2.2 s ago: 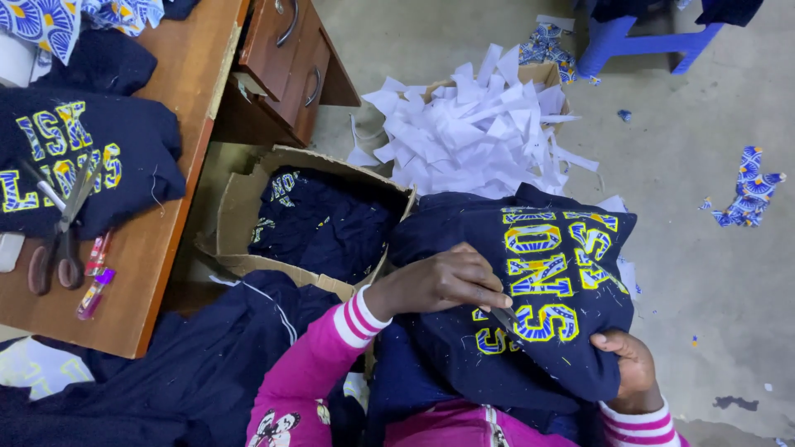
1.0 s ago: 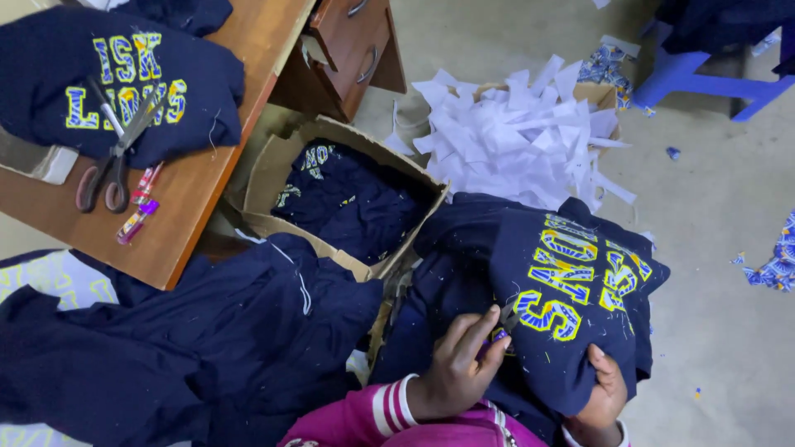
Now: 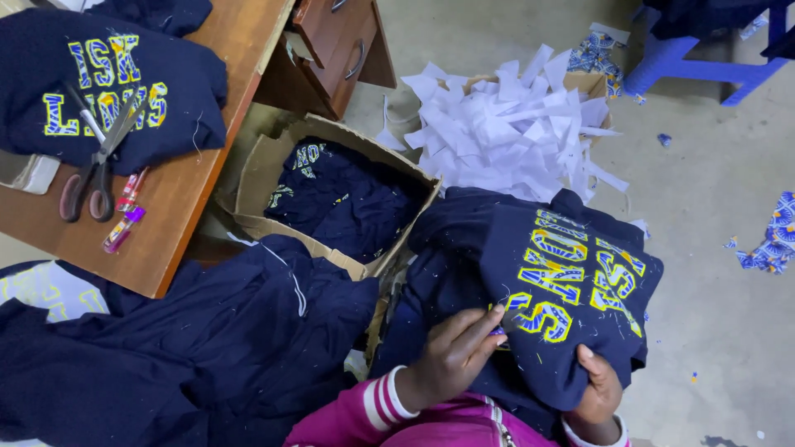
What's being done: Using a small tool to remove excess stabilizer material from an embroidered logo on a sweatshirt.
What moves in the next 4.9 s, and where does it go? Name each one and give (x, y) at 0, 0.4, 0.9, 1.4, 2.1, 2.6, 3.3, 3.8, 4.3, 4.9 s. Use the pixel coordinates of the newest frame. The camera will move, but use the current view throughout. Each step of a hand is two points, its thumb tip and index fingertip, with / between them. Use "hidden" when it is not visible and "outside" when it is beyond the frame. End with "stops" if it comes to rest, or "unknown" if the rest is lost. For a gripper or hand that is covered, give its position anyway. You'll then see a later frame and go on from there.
small purple-handled thread snips: (504, 324) (490, 307) (503, 312) (506, 307) (502, 302) (529, 322) (528, 332) (522, 327) (539, 325) (511, 304)
left hand: (499, 338)/(501, 307) (491, 321)/(509, 302) (497, 314)/(513, 302) (499, 312)/(516, 301) (499, 314)/(512, 296) (515, 334)/(522, 303) (525, 348)/(526, 320) (517, 339)/(520, 312) (526, 336)/(533, 313) (503, 318)/(520, 295)
right hand: (580, 356)/(571, 333) (589, 355)/(579, 318) (593, 351)/(585, 311) (595, 350)/(591, 308) (596, 354)/(589, 311) (579, 336)/(572, 315) (578, 341)/(566, 323) (574, 361)/(563, 323) (578, 324)/(562, 314) (560, 337)/(545, 310)

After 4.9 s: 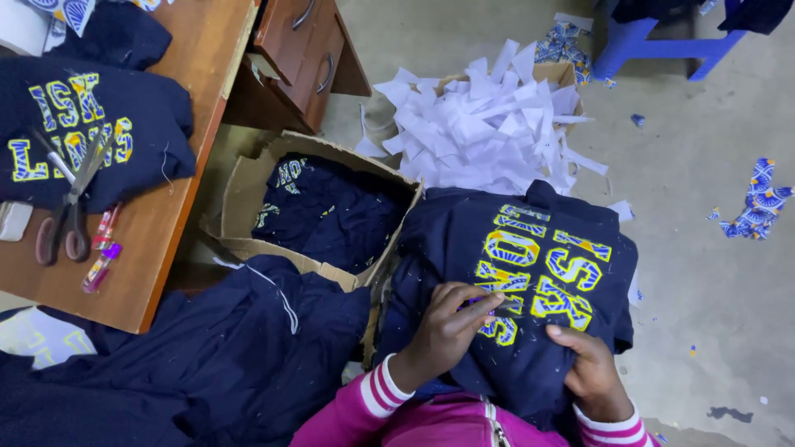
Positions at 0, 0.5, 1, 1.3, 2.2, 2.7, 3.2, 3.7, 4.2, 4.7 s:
small purple-handled thread snips: (494, 304) (499, 309) (496, 313) (489, 306) (495, 315) (509, 320) (508, 321) (514, 324) (509, 315) (515, 309)
left hand: (488, 318)/(501, 294) (489, 319)/(500, 299) (485, 318)/(496, 298) (486, 317)/(500, 302) (486, 321)/(495, 302) (499, 332)/(498, 303) (504, 335)/(502, 308) (512, 333)/(509, 311) (503, 327)/(505, 303) (503, 314)/(515, 300)
right hand: (550, 331)/(535, 305) (569, 331)/(552, 311) (575, 338)/(560, 312) (578, 340)/(563, 315) (566, 360)/(564, 303) (545, 355)/(546, 324) (546, 355)/(548, 321) (532, 353)/(530, 341) (535, 348)/(536, 315) (537, 356)/(535, 334)

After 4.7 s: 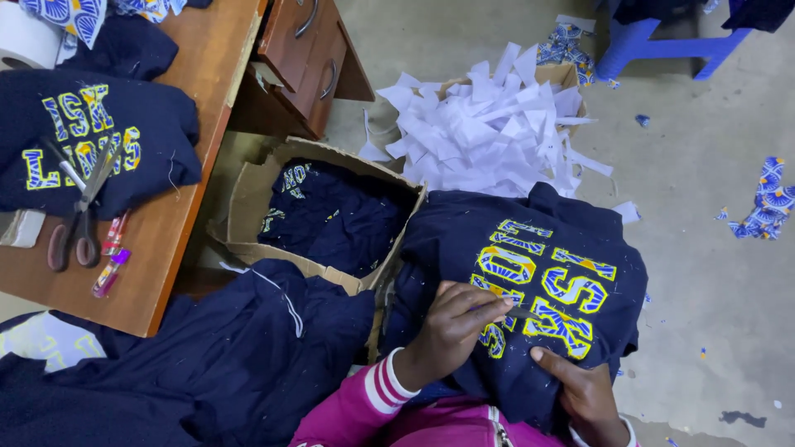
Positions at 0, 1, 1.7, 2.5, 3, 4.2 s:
small purple-handled thread snips: (511, 312) (510, 314) (480, 292) (494, 315) (497, 317) (500, 322)
left hand: (499, 317)/(510, 302) (495, 320)/(507, 307) (482, 303)/(485, 281) (485, 322)/(493, 303) stops
right hand: (536, 359)/(534, 338) (539, 354)/(541, 318) (562, 320)/(536, 314) (571, 303)/(536, 296) (569, 308)/(548, 297) (564, 316)/(533, 310)

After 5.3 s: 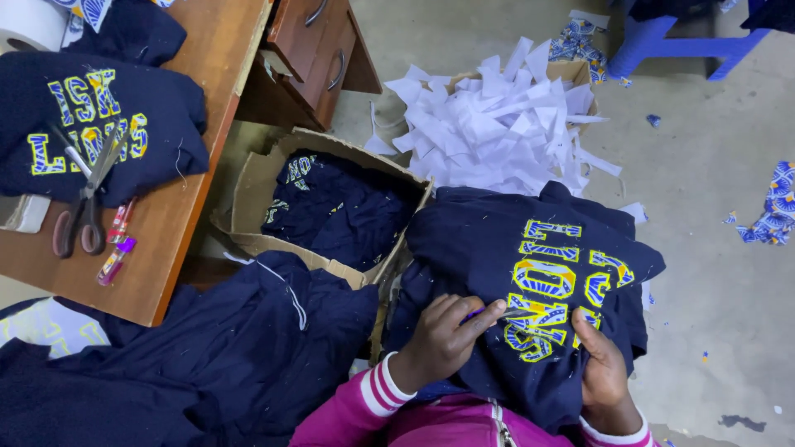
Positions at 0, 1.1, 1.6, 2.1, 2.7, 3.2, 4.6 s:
small purple-handled thread snips: (501, 312) (496, 312) (498, 313) (506, 314) (511, 319) (512, 315) (516, 325)
left hand: (488, 318)/(503, 302) (488, 316)/(506, 304) (489, 317)/(501, 294) (492, 323)/(504, 298) (501, 327)/(509, 301) (499, 321)/(510, 296) (509, 336)/(516, 308)
right hand: (579, 314)/(548, 297) (574, 326)/(545, 301) (567, 352)/(554, 339) (560, 347)/(544, 335) (562, 356)/(556, 332) (558, 370)/(559, 348) (550, 354)/(548, 323)

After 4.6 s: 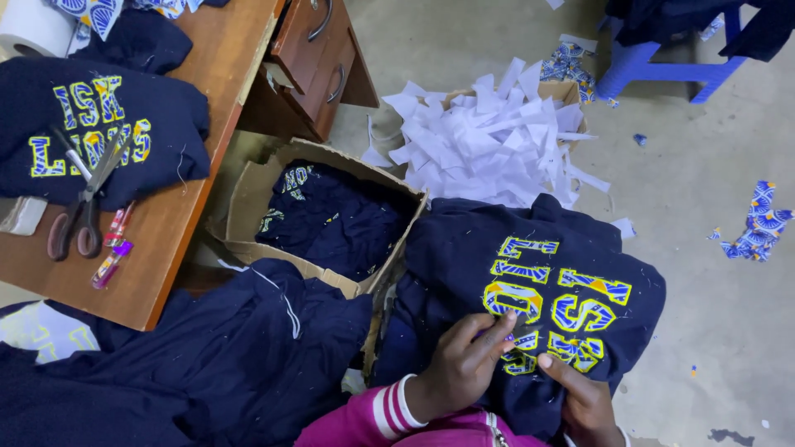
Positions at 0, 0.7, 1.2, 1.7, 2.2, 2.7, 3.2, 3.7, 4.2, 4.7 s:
small purple-handled thread snips: (513, 332) (504, 330) (512, 331) (510, 330) (511, 316) (506, 322) (493, 306) (496, 311) (500, 315) (508, 316)
left hand: (506, 342)/(513, 314) (497, 340)/(499, 313) (505, 343)/(505, 317) (499, 340)/(508, 319) (502, 331)/(510, 304) (494, 333)/(506, 308) (488, 315)/(495, 293) (491, 313)/(502, 301) (491, 319)/(504, 303) (495, 321)/(506, 305)
right hand: (545, 361)/(543, 330) (547, 364)/(536, 344) (542, 359)/(534, 339) (533, 361)/(530, 336) (613, 327)/(602, 308) (573, 310)/(563, 301) (557, 348)/(563, 312) (570, 315)/(548, 304) (567, 332)/(564, 303) (569, 315)/(556, 291)

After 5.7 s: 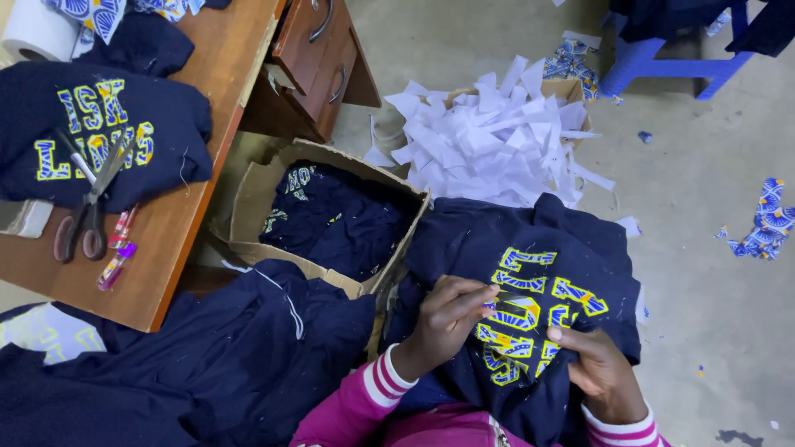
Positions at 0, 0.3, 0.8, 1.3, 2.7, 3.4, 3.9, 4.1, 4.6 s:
small purple-handled thread snips: (493, 300) (496, 298) (506, 317) (493, 329) (489, 337) (480, 319) (477, 303) (487, 304) (489, 308)
left hand: (491, 311)/(497, 291) (493, 309)/(495, 288) (487, 318)/(504, 304) (476, 338)/(482, 314) (488, 349)/(477, 324) (470, 329)/(480, 312) (468, 315)/(471, 293) (476, 318)/(479, 294) (481, 316)/(485, 298)
right hand: (549, 335)/(539, 300) (544, 333)/(531, 317) (547, 334)/(541, 309) (566, 357)/(560, 294) (566, 348)/(564, 299) (568, 353)/(560, 298) (559, 356)/(560, 306) (556, 353)/(555, 314) (558, 364)/(561, 299)

